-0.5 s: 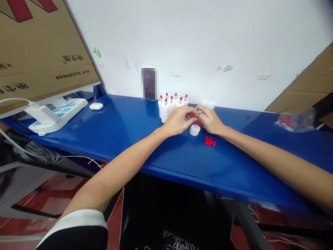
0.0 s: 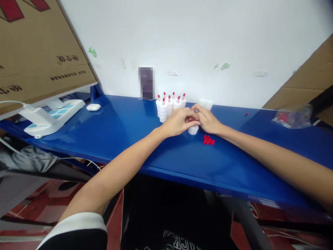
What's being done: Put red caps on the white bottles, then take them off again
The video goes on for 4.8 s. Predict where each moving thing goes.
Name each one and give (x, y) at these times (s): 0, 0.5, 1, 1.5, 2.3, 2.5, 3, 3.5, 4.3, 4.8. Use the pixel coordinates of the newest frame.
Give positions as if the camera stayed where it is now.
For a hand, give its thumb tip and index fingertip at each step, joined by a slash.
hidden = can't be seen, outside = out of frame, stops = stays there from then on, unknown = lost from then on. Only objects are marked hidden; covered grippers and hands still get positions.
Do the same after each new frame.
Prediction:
white bottle with red cap: (194, 129) (194, 128) (194, 128) (194, 128) (194, 128) (194, 128) (194, 130) (195, 130) (196, 131) (180, 124)
translucent nozzle cap: (198, 112) (198, 113) (197, 114) (198, 114) (198, 116) hidden hidden hidden (215, 97) (215, 93)
left hand: (200, 123)/(197, 122) (197, 120)/(197, 121) (193, 107)/(197, 108) (191, 109)/(197, 101) (192, 115)/(198, 114) (192, 115)/(200, 114) (196, 120)/(199, 118) (197, 120)/(202, 118) (200, 121)/(197, 123) (184, 115)/(178, 119)
right hand: (194, 113)/(193, 115) (196, 112)/(192, 115) (190, 117)/(189, 113) (191, 114)/(190, 115) (194, 119)/(194, 115) (194, 117)/(195, 114) (199, 119)/(197, 114) (198, 117)/(196, 118) (211, 90)/(212, 91) (213, 88)/(214, 84)

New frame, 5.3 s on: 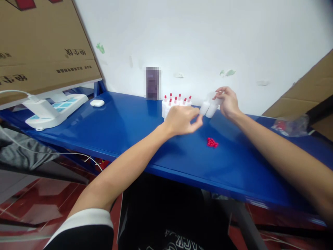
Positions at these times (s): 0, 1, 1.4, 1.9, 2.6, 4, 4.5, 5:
white plastic bottle: (212, 109) (221, 114) (230, 118) (226, 123) (221, 121) (216, 117) stops
left hand: (200, 117)/(194, 122) (212, 145)/(200, 143) (208, 147)/(210, 141) (207, 143)/(210, 143) (206, 142)/(210, 141) (205, 145)/(208, 144) (205, 144)/(207, 146) (205, 123)/(208, 122)
right hand: (216, 94)/(217, 92) (220, 103)/(218, 108) (226, 107)/(225, 111) (217, 113)/(211, 116) (208, 112)/(207, 121) (204, 115)/(205, 120) (202, 117)/(203, 120) (204, 118)/(206, 118)

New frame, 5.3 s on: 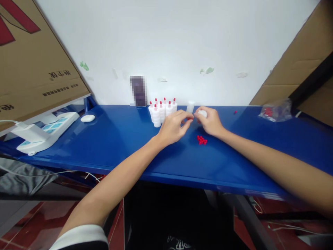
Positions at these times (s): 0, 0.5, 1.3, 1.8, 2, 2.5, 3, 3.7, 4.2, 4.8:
white plastic bottle: (202, 115) (201, 116) (198, 120) stops
left hand: (191, 120)/(194, 120) (191, 119)/(193, 118) (190, 118)/(193, 118) (192, 121)/(195, 121) (192, 123)/(196, 122) (191, 123)/(195, 121) (192, 125)/(195, 124) (172, 99)/(174, 97) (167, 109)/(171, 111) (183, 111)/(188, 111)
right hand: (195, 114)/(197, 117) (192, 115)/(197, 121) (187, 120)/(195, 127) (189, 127)/(195, 128) (191, 122)/(197, 128) (190, 121)/(194, 128) (188, 123)/(192, 129) (191, 116)/(197, 126) (191, 116)/(196, 126) (194, 114)/(195, 126)

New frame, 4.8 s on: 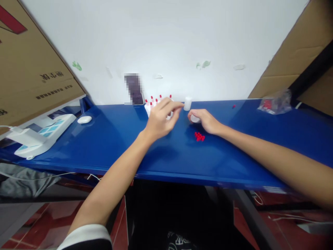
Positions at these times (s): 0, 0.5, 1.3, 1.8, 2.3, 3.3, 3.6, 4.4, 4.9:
white plastic bottle: (195, 119) hidden hidden (193, 123) (193, 125) (194, 123) (194, 124) (197, 120) (196, 120)
left hand: (179, 108)/(184, 108) (189, 121)/(197, 120) (185, 123)/(197, 119) (169, 99)/(169, 96) (168, 106)/(170, 104) (162, 106)/(164, 106) (161, 105)/(163, 104) (196, 138)/(204, 134) (195, 139)/(201, 137)
right hand: (190, 110)/(193, 122) (187, 122)/(187, 126) (187, 120)/(186, 125) (186, 116)/(193, 125) (186, 119)/(193, 127) (187, 116)/(193, 126) (187, 116)/(193, 126) (190, 110)/(194, 122) (189, 110)/(194, 122)

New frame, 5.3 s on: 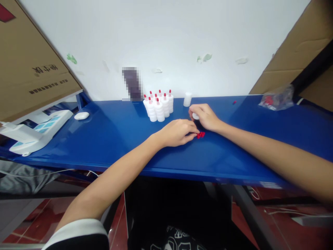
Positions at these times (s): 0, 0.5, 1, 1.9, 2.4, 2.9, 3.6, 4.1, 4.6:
bunch of small red caps: (198, 135) (195, 133) (185, 131) stops
left hand: (195, 135)/(199, 137) (194, 135)/(197, 138) (187, 134)/(188, 134) (184, 121)/(178, 129) (180, 135)/(182, 134) (182, 129)/(182, 130) (183, 124)/(182, 131) (189, 135)/(183, 132) (193, 136)/(186, 131)

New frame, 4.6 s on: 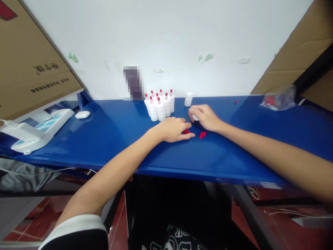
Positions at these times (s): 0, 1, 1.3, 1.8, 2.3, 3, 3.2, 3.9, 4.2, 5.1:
bunch of small red caps: (186, 131) (188, 132) (185, 125) (180, 112) (182, 115) (184, 119) (184, 119) hidden hidden (184, 118)
left hand: (194, 136)/(186, 131) (193, 135)/(182, 137) (192, 131)/(180, 137) (186, 111)/(177, 123) (188, 118)/(180, 128) (188, 119)/(183, 125) (188, 119)/(183, 125) (187, 125)/(182, 129) (192, 123)/(185, 128) (188, 116)/(186, 122)
right hand: (189, 109)/(193, 120) (189, 109)/(193, 120) (190, 104)/(193, 116) (184, 124)/(189, 113) (185, 119)/(184, 119) (187, 124)/(186, 122) (187, 123)/(186, 121) (184, 121)/(187, 125) (188, 110)/(191, 116) (196, 102)/(191, 115)

